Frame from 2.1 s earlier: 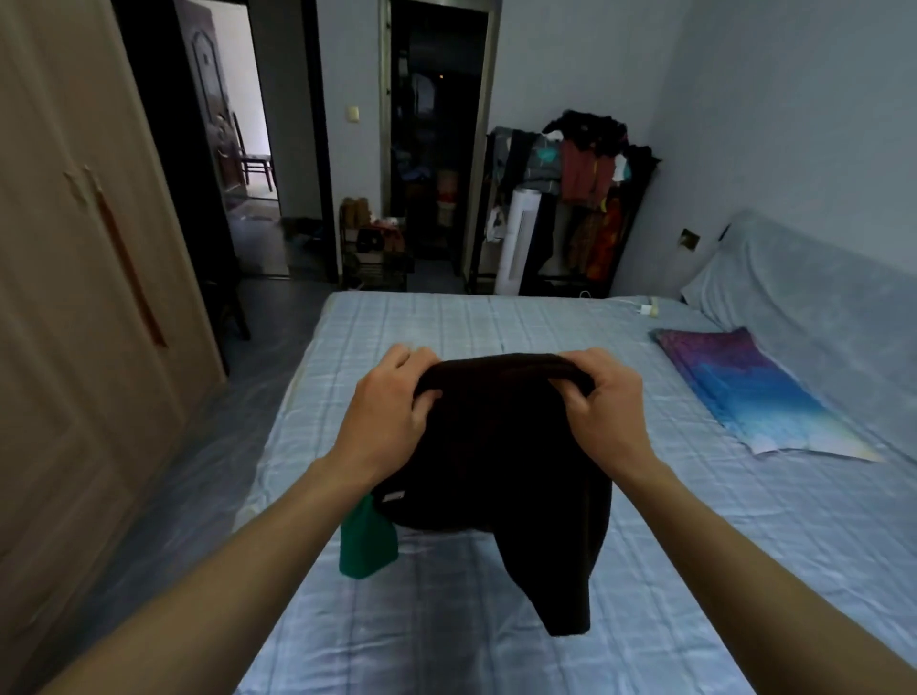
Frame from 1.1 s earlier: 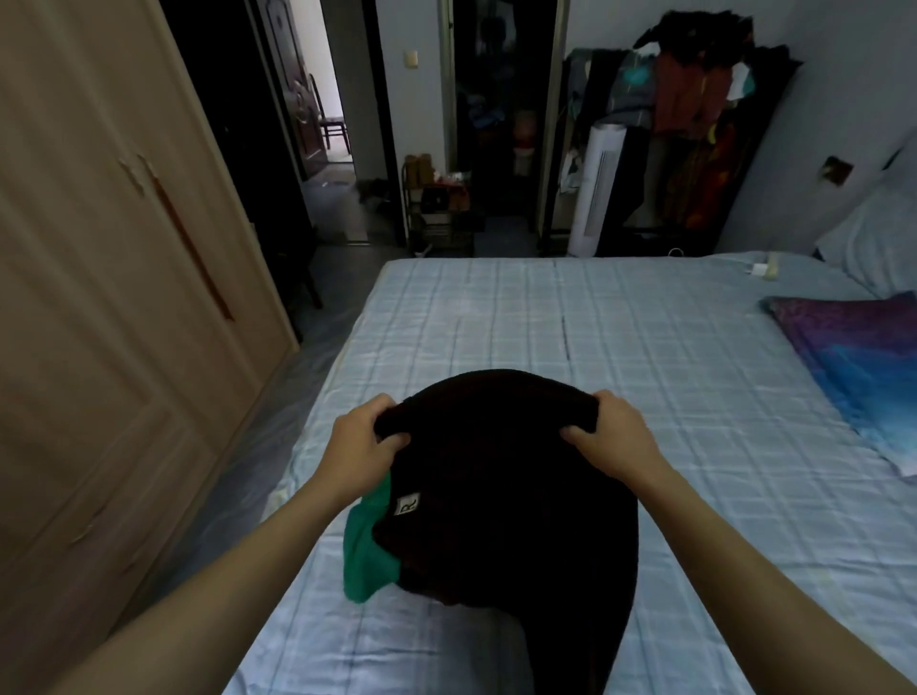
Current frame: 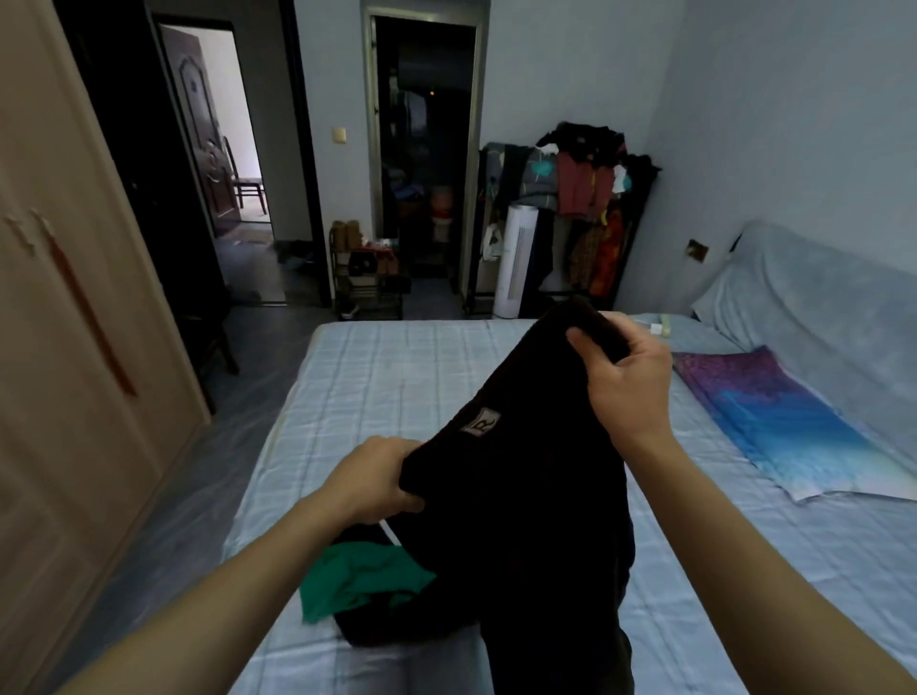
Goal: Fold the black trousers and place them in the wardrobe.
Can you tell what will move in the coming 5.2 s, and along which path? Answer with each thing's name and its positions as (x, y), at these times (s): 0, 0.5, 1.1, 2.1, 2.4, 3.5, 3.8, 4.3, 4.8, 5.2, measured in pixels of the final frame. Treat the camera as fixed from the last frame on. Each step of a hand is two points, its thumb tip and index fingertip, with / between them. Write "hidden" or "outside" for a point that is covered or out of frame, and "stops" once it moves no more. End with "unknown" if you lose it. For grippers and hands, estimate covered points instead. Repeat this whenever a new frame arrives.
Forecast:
black trousers: (537, 502) (494, 401) outside hidden hidden (443, 433) (435, 468) (437, 533) stops
left hand: (421, 508)/(426, 475) (377, 272)/(374, 248) outside unknown
right hand: (572, 328)/(568, 321) (627, 230)/(623, 227) outside unknown

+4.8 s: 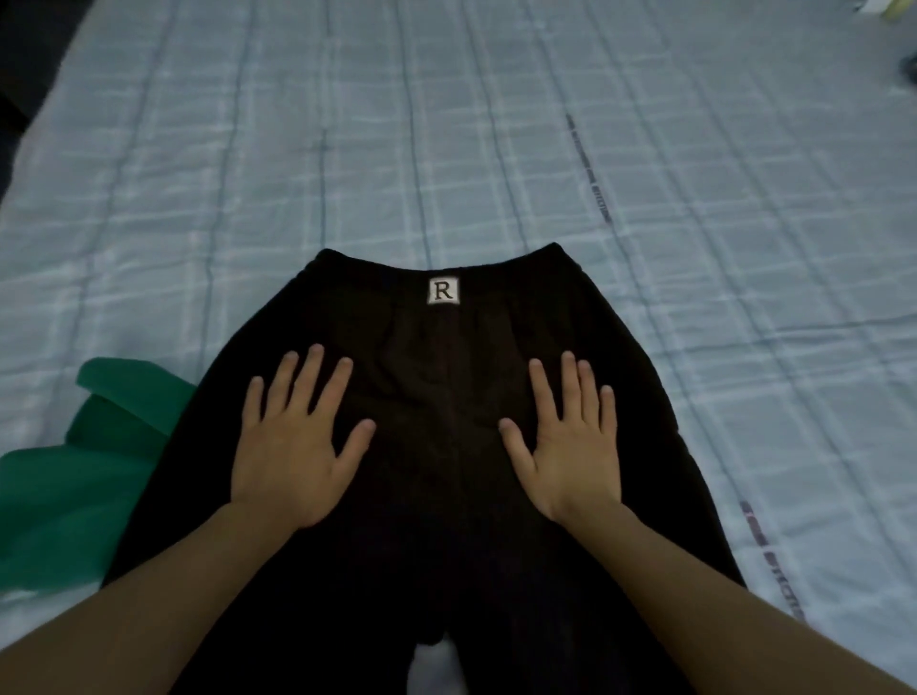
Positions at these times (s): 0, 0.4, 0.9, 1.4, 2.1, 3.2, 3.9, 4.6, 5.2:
black trousers: (441, 502) (441, 502) (417, 416) (307, 489) (360, 508) outside outside outside outside
left hand: (364, 418)/(338, 362) (478, 390)/(467, 334) (611, 322)/(566, 312) (289, 240)/(306, 257) (314, 405)/(313, 336) outside unknown
right hand: (510, 418)/(544, 362) (559, 390)/(589, 331) (587, 354)/(607, 338) (215, 326)/(247, 276) (317, 388)/(330, 334) outside unknown

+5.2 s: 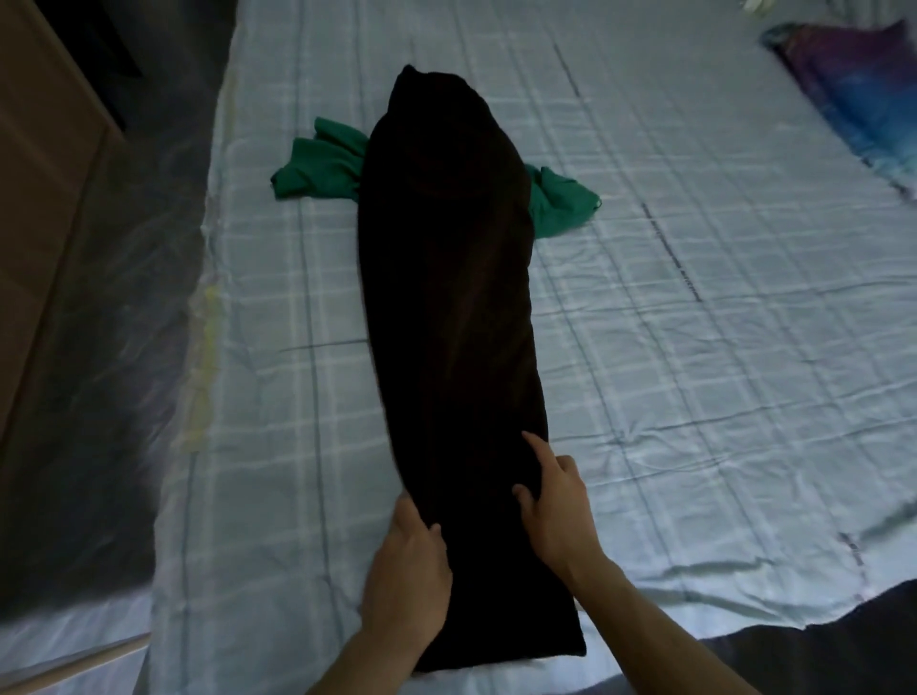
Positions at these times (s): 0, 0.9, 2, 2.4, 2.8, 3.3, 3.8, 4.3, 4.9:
black trousers: (458, 351) (436, 304) (433, 326) (433, 326) (433, 326) (433, 326) (447, 324) (444, 311) (443, 277)
left hand: (436, 519)/(417, 483) (438, 220)/(411, 212) (427, 204)/(409, 173) (431, 220)/(415, 188) (443, 327)/(431, 290) (478, 632)/(464, 534) (438, 648)/(463, 565) (458, 508)/(455, 466) (444, 322)/(444, 305)
right hand: (524, 486)/(527, 428) (456, 259)/(486, 212) (434, 217)/(446, 181) (440, 220)/(449, 183) (454, 326)/(459, 293) (477, 583)/(478, 510) (515, 617)/(493, 558) (495, 590)/(485, 490) (517, 313)/(558, 256)

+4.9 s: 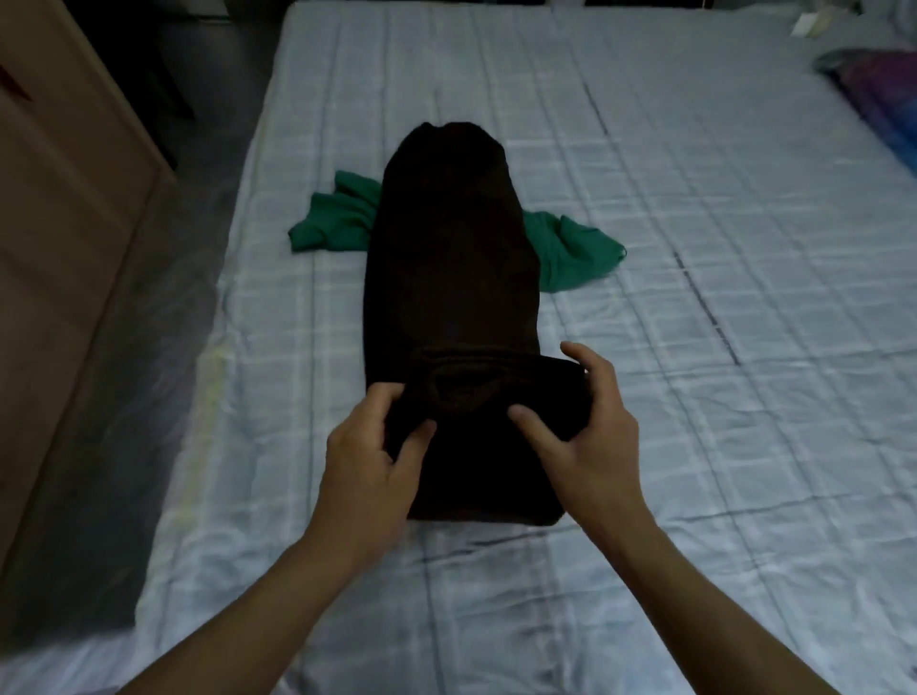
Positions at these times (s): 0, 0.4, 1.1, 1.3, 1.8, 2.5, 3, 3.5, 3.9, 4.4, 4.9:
black trousers: (456, 330) (457, 305) (453, 257) (455, 275) (455, 260) (450, 220) (450, 220) (452, 206) (456, 273) (435, 540) (437, 465)
left hand: (430, 418)/(429, 401) (426, 223)/(427, 217) (427, 89)/(412, 84) (429, 139)/(418, 135) (450, 149)/(442, 127) (451, 188)/(442, 169) (439, 304)/(428, 254) (406, 300)/(415, 253) (410, 399)/(424, 333) outside (366, 527)/(366, 447)
right hand: (512, 409)/(560, 346) (515, 256)/(522, 238) (481, 99)/(489, 99) (477, 147)/(487, 144) (457, 154)/(467, 133) (452, 193)/(464, 176) (461, 302)/(470, 252) (494, 293)/(483, 250) (532, 381)/(508, 324) outside/(505, 651) (527, 472)/(528, 398)

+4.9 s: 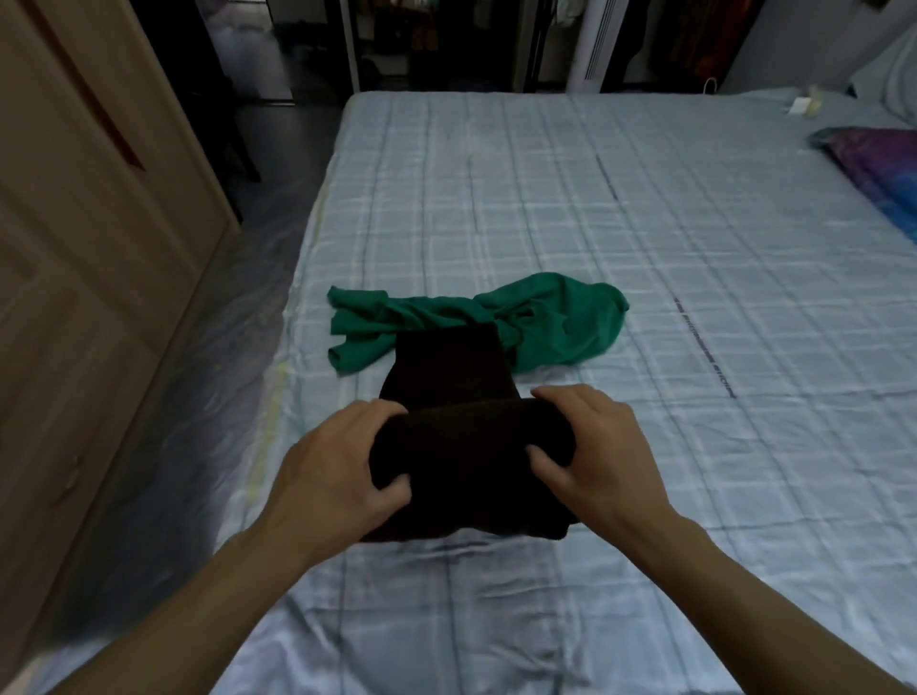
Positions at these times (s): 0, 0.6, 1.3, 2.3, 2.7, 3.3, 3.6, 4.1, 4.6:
black trousers: (461, 444) (447, 385) (443, 389) (451, 395) (450, 369) (166, 198) hidden hidden hidden
left hand: (409, 480)/(410, 422) (406, 336)/(399, 305) (442, 373)/(433, 336) (423, 492)/(436, 407) (410, 468)/(426, 392) (39, 325)/(13, 80) unknown
right hand: (530, 449)/(533, 394) (456, 358)/(468, 322) (446, 356)/(451, 324) (482, 450)/(463, 392) (484, 442)/(469, 385) (257, 294)/(170, 141) unknown

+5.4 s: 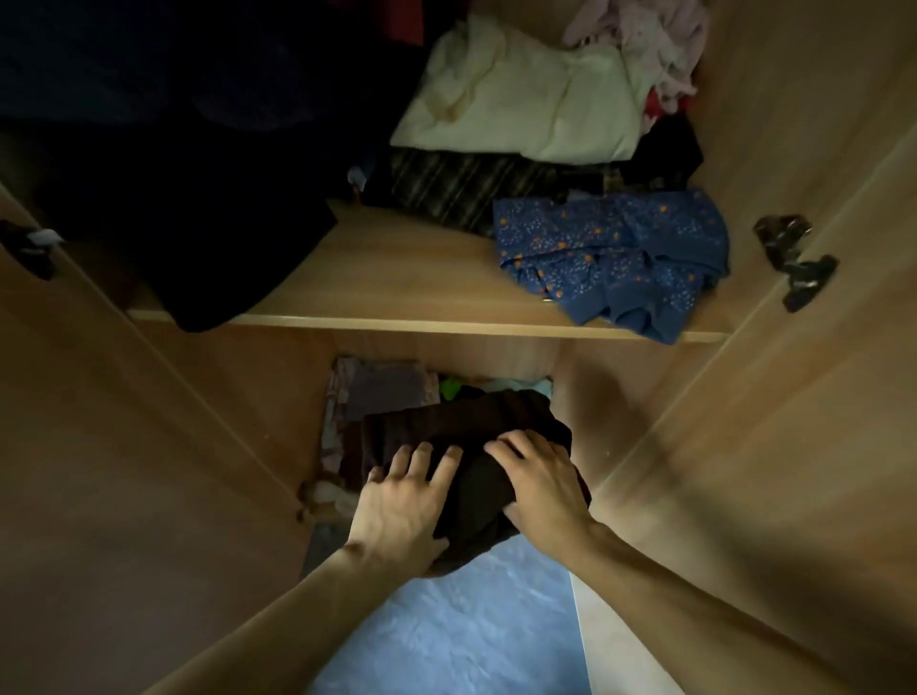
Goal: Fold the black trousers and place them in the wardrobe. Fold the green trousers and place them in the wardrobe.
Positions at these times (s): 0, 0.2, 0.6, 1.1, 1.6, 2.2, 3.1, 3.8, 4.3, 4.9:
black trousers: (473, 473) (447, 463) (446, 466) (463, 467) (482, 461) (482, 449) stops
left hand: (441, 569)/(446, 457) (411, 511)/(433, 446) (421, 467)/(439, 434) (440, 479)/(457, 444) (463, 484)/(474, 465) (482, 440)/(479, 420) (477, 456)/(474, 438) (445, 462)/(440, 424) (426, 574)/(427, 499) outside
right hand: (513, 519)/(490, 457) (478, 487)/(464, 446) (467, 460)/(462, 431) (482, 468)/(478, 441) (497, 477)/(492, 455) (481, 445)/(487, 421) (484, 457)/(490, 435) (495, 476)/(498, 437) (516, 605)/(537, 523) outside

